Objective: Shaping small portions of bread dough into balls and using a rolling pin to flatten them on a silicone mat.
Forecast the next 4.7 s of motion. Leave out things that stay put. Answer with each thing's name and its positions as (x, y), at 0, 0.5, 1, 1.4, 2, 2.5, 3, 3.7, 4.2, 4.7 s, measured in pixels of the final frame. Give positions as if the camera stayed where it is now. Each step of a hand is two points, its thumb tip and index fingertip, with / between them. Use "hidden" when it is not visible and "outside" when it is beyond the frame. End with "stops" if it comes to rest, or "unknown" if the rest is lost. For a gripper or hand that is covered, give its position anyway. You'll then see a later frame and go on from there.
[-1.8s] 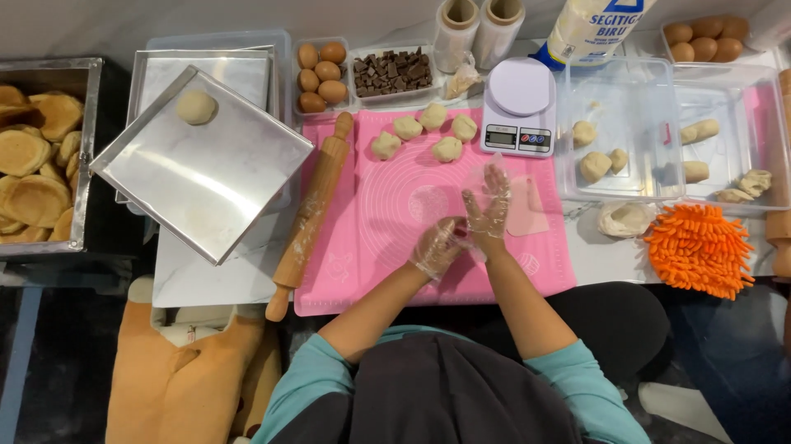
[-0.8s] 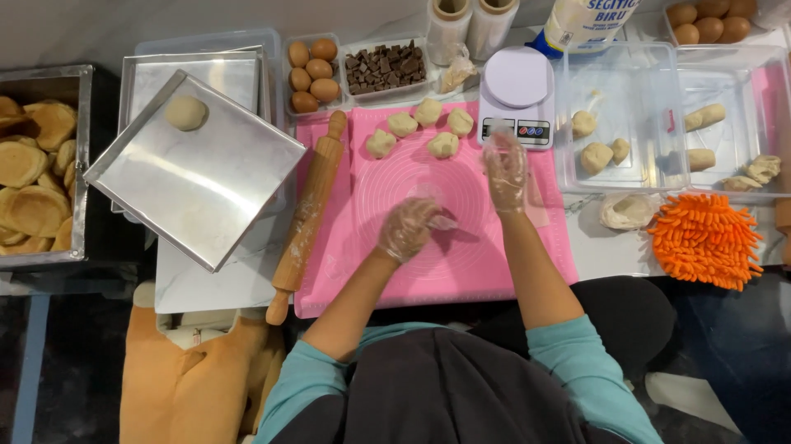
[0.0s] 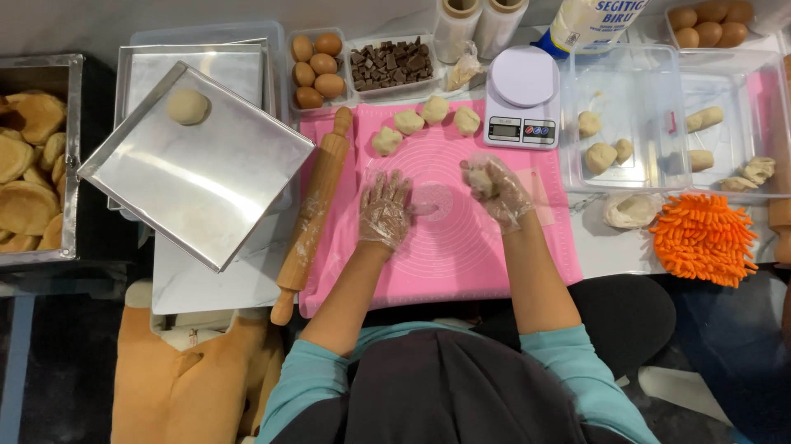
small dough portion: (480, 180) hidden hidden hidden hidden (486, 219) (450, 202) (472, 204) (459, 208) (447, 211)
left hand: (413, 208)/(408, 181) (402, 194)/(390, 174) (396, 195)/(389, 176) (391, 195)/(385, 176) (392, 194)/(386, 176) (391, 194)/(386, 178) (392, 194)/(389, 179) (393, 194)/(390, 180) (394, 195)/(390, 180) (431, 211)/(433, 189)
right hand: (489, 158)/(478, 162) (450, 206)/(448, 181) (435, 228)/(441, 196) (427, 221)/(427, 189) (427, 231)/(427, 208) (510, 180)/(485, 219) (441, 210)/(455, 179) (466, 179)/(469, 182) (426, 224)/(428, 210) (432, 236)/(442, 202)

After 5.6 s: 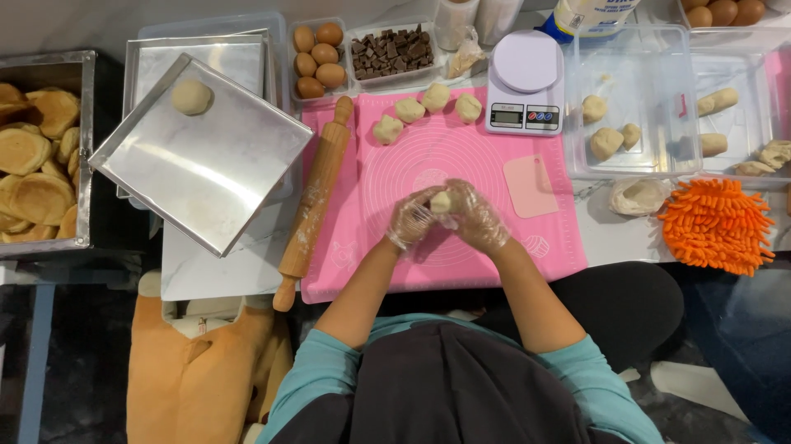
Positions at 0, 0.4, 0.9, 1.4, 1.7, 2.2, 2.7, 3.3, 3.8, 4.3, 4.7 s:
small dough portion: (440, 202) (437, 196) (474, 195) (454, 200) (452, 201) (434, 195) (431, 194) (438, 193) (447, 196) stops
left hand: (454, 223)/(447, 193) (439, 207)/(430, 189) (414, 191)/(416, 167) (416, 197)/(427, 191) (438, 205)/(441, 183) (444, 207)/(437, 182) (429, 195)/(424, 172) (431, 194)/(429, 180) (412, 187)/(408, 163) (418, 195)/(417, 172) (414, 193)/(412, 175)
right hand: (439, 216)/(447, 184) (434, 217)/(444, 175) (445, 201)/(464, 183) (452, 196)/(449, 185) (444, 210)/(454, 189) (423, 210)/(442, 179) (437, 209)/(462, 159) (435, 211)/(449, 179) (452, 206)/(464, 170) (442, 203)/(457, 160) (482, 204)/(468, 184)

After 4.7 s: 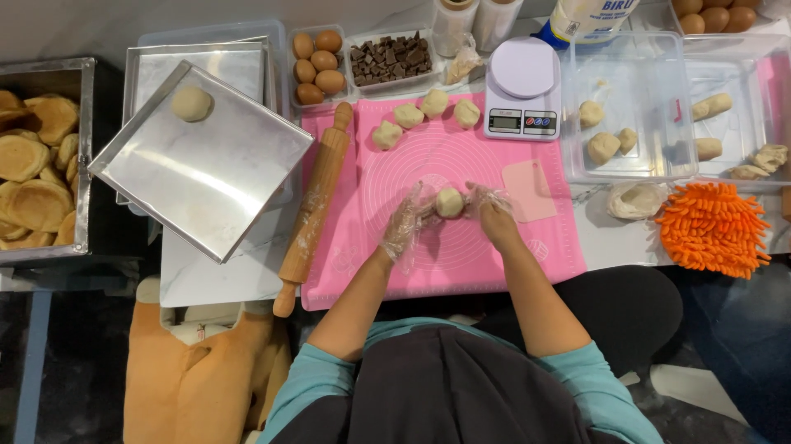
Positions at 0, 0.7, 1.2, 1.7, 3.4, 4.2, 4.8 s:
wooden rolling pin: (314, 208) (314, 208) (314, 208) (314, 208) (317, 212) (365, 233) (411, 194)
left hand: (414, 197)/(411, 180) (471, 231)/(467, 220) (457, 231)/(453, 234) (371, 184)/(380, 181) (353, 215)/(335, 200) (355, 255)/(344, 224) (393, 219)/(379, 194)
right hand: (481, 208)/(468, 189) (478, 209)/(489, 181) (503, 163)/(503, 146) (414, 179)/(416, 143) (481, 139)/(481, 113) (497, 163)/(494, 139) (474, 175)/(489, 188)

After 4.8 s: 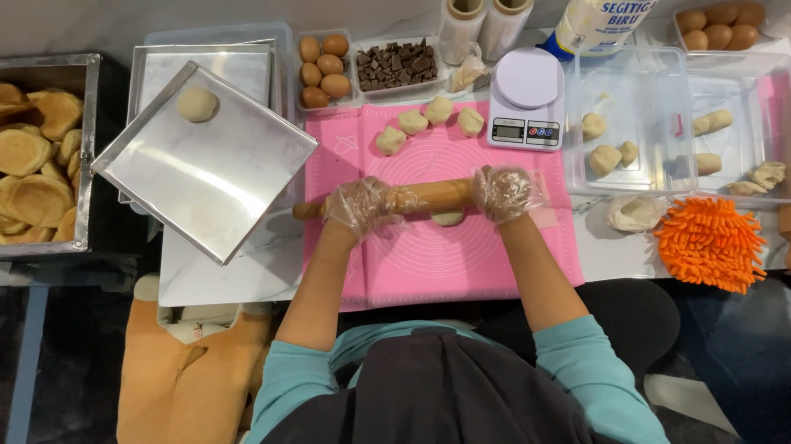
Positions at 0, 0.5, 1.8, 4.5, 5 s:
wooden rolling pin: (410, 199) (408, 221) (412, 219) (388, 167) (374, 201)
left hand: (392, 223)/(379, 198) (392, 195)/(375, 200) (398, 227)/(384, 211) (382, 203)/(363, 172) (372, 226)/(361, 190)
right hand: (473, 181)/(487, 194) (477, 223)/(483, 203) (474, 214)/(488, 197) (443, 213)/(451, 199) (442, 231)/(451, 195)

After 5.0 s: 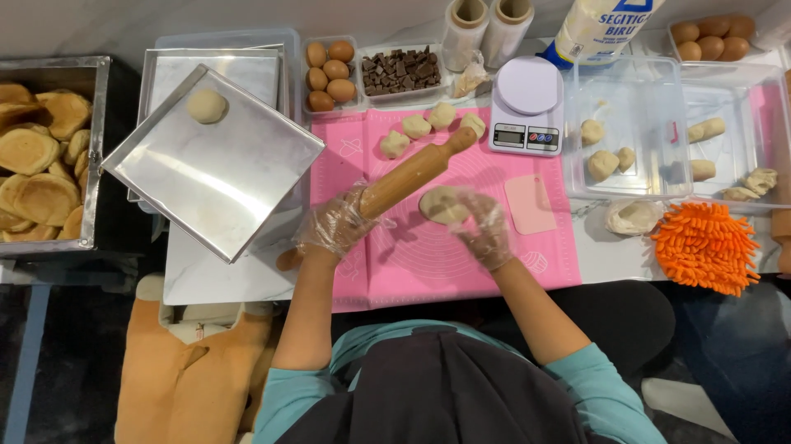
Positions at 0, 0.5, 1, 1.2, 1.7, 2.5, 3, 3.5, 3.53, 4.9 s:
wooden rolling pin: (379, 197) (414, 194) (408, 214) (407, 223) (411, 198) (415, 213) (416, 224) (411, 189) (411, 190) (388, 179)
left hand: (378, 223)/(367, 187) (407, 219)/(402, 185) (412, 244)/(402, 204) (416, 262)/(403, 217) (417, 213)/(403, 172) (429, 241)/(417, 200) (421, 253)/(406, 211) (413, 194)/(402, 156) (414, 194)/(403, 156) (381, 214)/(358, 194)
right hand: (445, 229)/(454, 194) (467, 175)/(479, 178) (472, 220)/(480, 202) (471, 240)/(483, 211) (474, 176)/(483, 182) (485, 221)/(484, 195) (475, 231)/(477, 206) (463, 166)/(472, 163) (463, 168)/(473, 164) (456, 202)/(449, 179)

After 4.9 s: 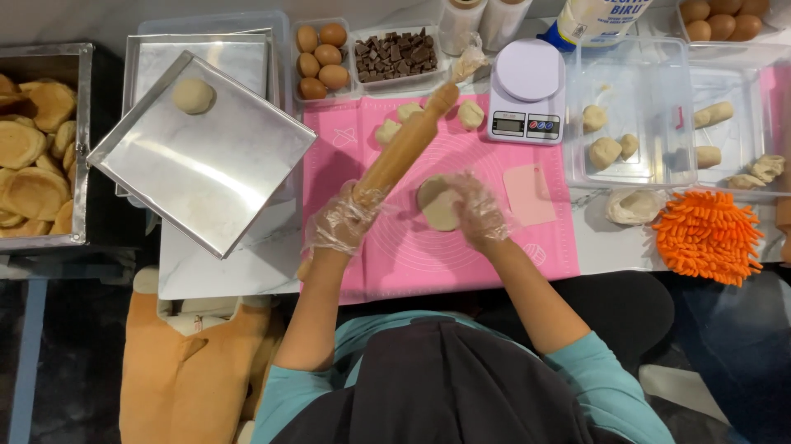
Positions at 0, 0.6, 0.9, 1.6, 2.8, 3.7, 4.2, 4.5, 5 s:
wooden rolling pin: (386, 173) (406, 203) (414, 187) (418, 214) (417, 197) (420, 218) (419, 182) (421, 203) (415, 217)
left hand: (378, 209)/(355, 189) (395, 222)/(388, 199) (409, 210)/(401, 183) (412, 252)/(407, 209) (413, 195)/(391, 196) (432, 241)/(406, 201) (422, 183)/(400, 159) (420, 222)/(402, 201) (401, 228)/(388, 210)
right hand: (456, 197)/(448, 172) (498, 174)/(499, 161) (479, 168)/(497, 172) (489, 221)/(493, 191) (478, 178)/(481, 166) (477, 221)/(482, 195) (483, 148)/(479, 125) (481, 195)/(480, 175) (506, 206)/(517, 180)

